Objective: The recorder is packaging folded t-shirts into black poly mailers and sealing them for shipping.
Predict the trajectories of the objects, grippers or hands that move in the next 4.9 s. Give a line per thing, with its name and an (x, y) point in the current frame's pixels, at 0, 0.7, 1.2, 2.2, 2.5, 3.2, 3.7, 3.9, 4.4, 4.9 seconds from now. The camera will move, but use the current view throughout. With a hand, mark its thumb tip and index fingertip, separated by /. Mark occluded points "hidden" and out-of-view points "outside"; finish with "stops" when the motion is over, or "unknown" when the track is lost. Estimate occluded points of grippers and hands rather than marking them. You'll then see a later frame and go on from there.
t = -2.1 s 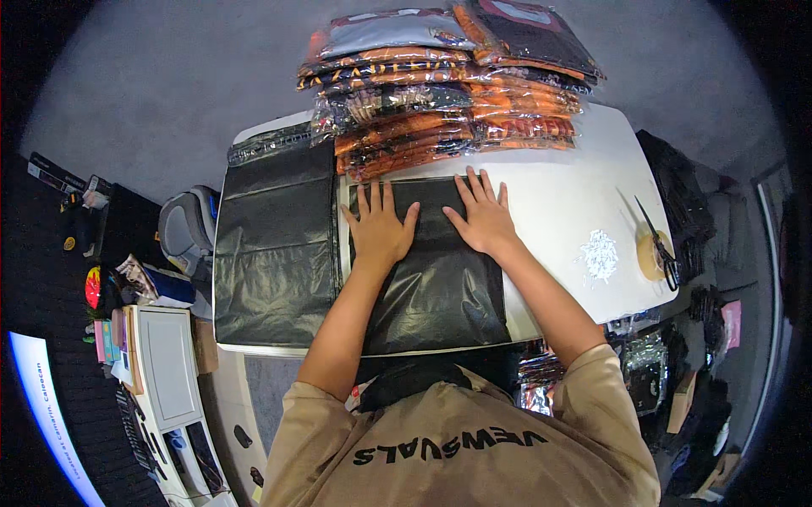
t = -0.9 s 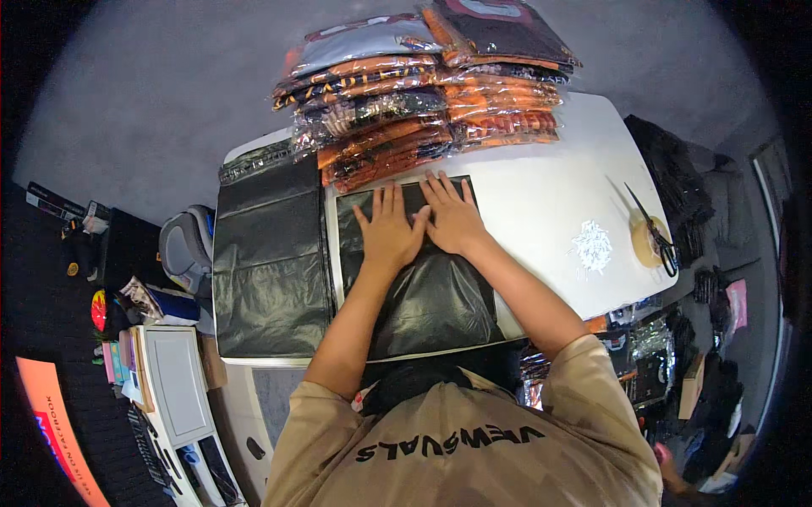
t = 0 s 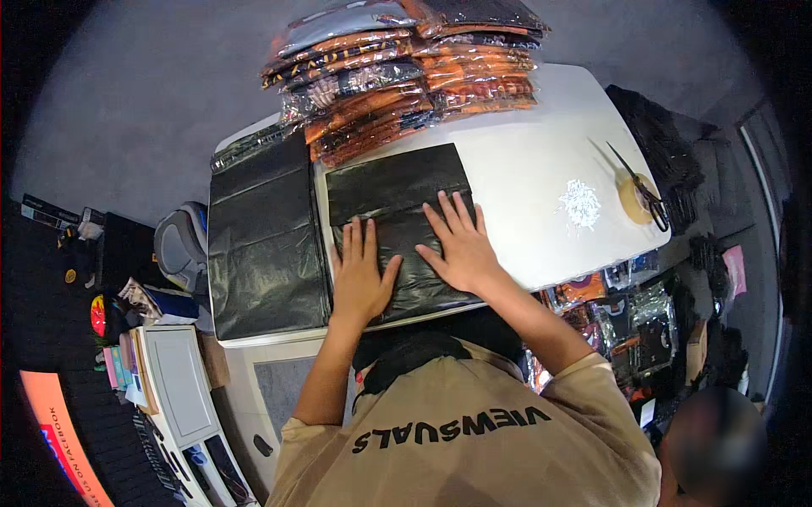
black poly mailer: (402, 231) (413, 249) (411, 252) (407, 242) (402, 236) (401, 229) (395, 218) (396, 222) (404, 238) (403, 225)
left hand: (395, 257)/(367, 222) (380, 171)/(382, 156) (377, 172)/(378, 164) (356, 163)/(352, 162) (331, 164)/(329, 164) (315, 160)/(316, 164) (306, 153)/(309, 152) (299, 164)/(301, 163) (299, 198)/(300, 196) (324, 198)/(319, 188)
right hand: (421, 248)/(429, 205) (404, 168)/(404, 151) (396, 172)/(395, 160) (412, 153)/(415, 148) (430, 141)/(431, 136) (443, 130)/(447, 128) (447, 121)/(450, 119) (458, 131)/(459, 127) (478, 161)/(480, 156) (449, 180)/(450, 152)

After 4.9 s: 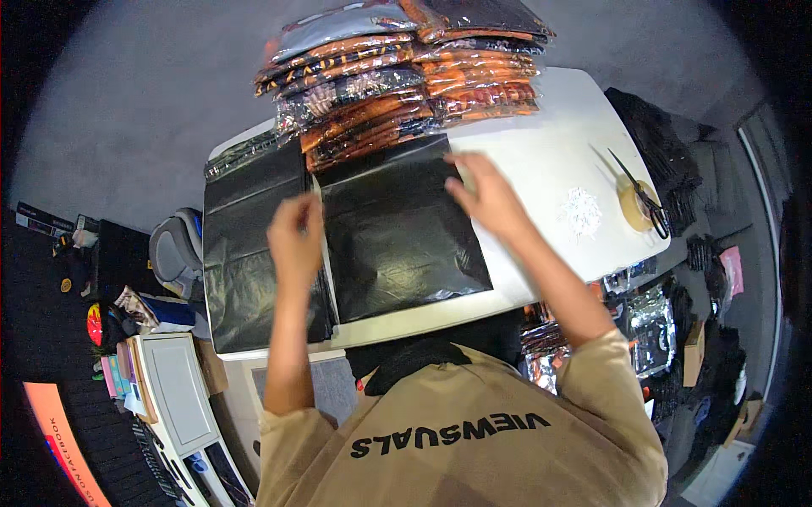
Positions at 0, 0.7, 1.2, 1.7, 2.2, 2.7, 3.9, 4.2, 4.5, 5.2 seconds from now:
black poly mailer: (401, 232) (399, 232) (401, 236) (398, 238) (398, 240) (404, 261) (403, 254) (406, 256) (407, 254) (416, 234)
left hand: (319, 205)/(314, 195) (319, 177)/(309, 172) (320, 177)/(310, 176) (307, 200)/(305, 193) (297, 193)/(294, 191) (298, 239)/(298, 234) (310, 235)/(325, 215) (315, 238)/(327, 221) (323, 246)/(331, 231) (368, 263)/(370, 257)
right hand: (449, 185)/(450, 156) (423, 161)/(425, 137) (406, 161)/(407, 141) (441, 153)/(442, 143) (464, 158)/(468, 149) (484, 204)/(485, 199) (471, 194)/(458, 186) (474, 195)/(474, 190) (475, 194)/(471, 188) (482, 179)/(483, 172)

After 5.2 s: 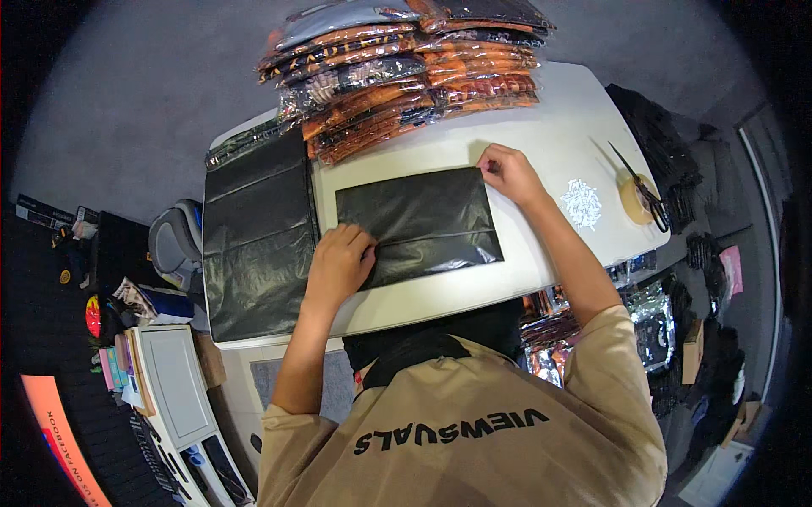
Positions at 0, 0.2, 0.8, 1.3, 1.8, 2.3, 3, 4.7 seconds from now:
left hand: (369, 252)/(371, 245) (385, 244)/(387, 236) (364, 245)/(370, 235) (369, 250)/(370, 242) (444, 194)/(438, 163) (432, 192)/(414, 161) (388, 205)/(356, 175) (345, 217)/(322, 190)
right hand: (483, 172)/(483, 165) (498, 164)/(492, 156) (497, 224)/(491, 216) (499, 237)/(498, 235) (458, 185)/(457, 170) (436, 192)/(441, 159) (448, 198)/(459, 158) (491, 203)/(502, 185)

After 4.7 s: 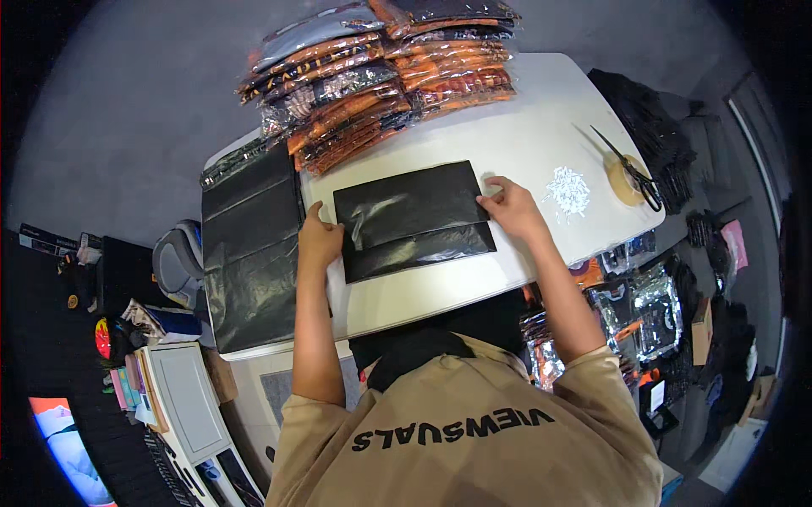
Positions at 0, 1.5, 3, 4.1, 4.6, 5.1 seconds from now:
black poly mailer: (412, 219) (396, 214) stops
small white label on clear tape: hidden hidden (560, 202) (555, 202) (486, 237) (438, 253)
left hand: (338, 225)/(313, 201) (317, 244)/(307, 209) (561, 212)/(562, 196) (554, 206)/(550, 203) (481, 240)/(481, 234) (432, 256)/(434, 247)
right hand: (478, 199)/(489, 181) (460, 205)/(468, 210) (569, 212)/(571, 200) (562, 211)/(561, 206) (490, 241)/(487, 240) (440, 258)/(438, 255)

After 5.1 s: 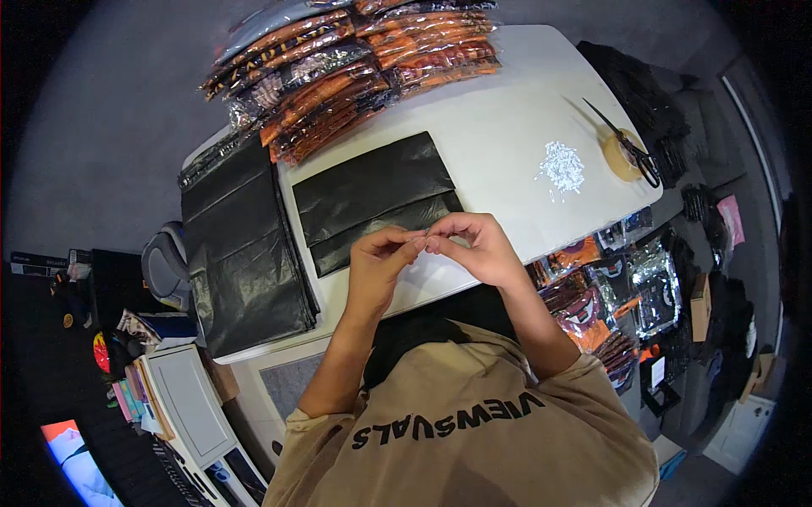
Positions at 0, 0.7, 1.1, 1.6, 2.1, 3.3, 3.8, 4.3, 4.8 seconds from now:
small white label on clear tape: (425, 240) (408, 236) (404, 236) (394, 238) (379, 204) (375, 217) stops
left hand: (419, 243)/(420, 234) (382, 230)/(394, 226) (395, 239)/(395, 237) (379, 241)/(377, 240) (367, 208)/(363, 208) (371, 226)/(368, 217) (371, 227)/(370, 217) (374, 230)/(375, 218) (369, 227)/(367, 219)
right hand: (427, 245)/(424, 241) (419, 238)/(421, 240) (412, 239)/(413, 238) (407, 241)/(410, 234) (392, 262)/(393, 214) (390, 251)/(386, 215) stops

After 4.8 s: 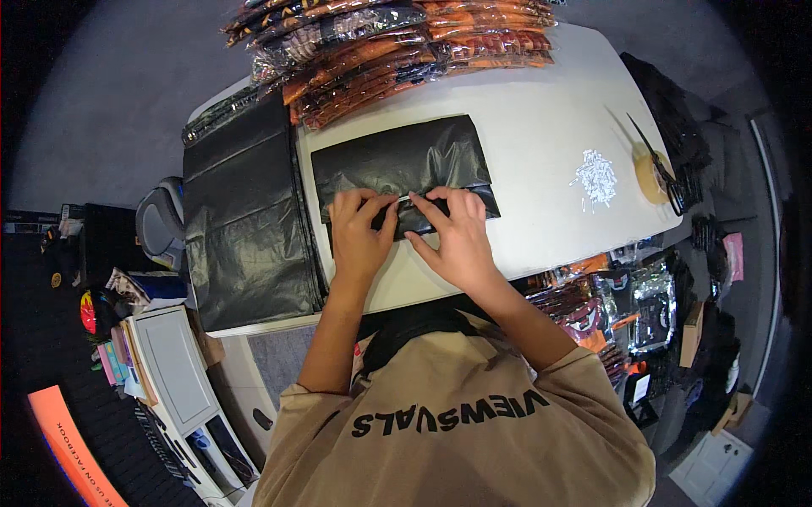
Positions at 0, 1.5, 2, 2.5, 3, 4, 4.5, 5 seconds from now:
strip of clear tape: hidden hidden hidden hidden hidden (532, 264) (526, 269) (471, 259)
right hand: (414, 235)/(417, 196) (415, 237)/(416, 202) (416, 236)/(422, 200) (427, 235)/(432, 206) (515, 247)/(510, 252) (509, 305)/(524, 286) (516, 306)/(530, 296) (479, 261)/(482, 245)

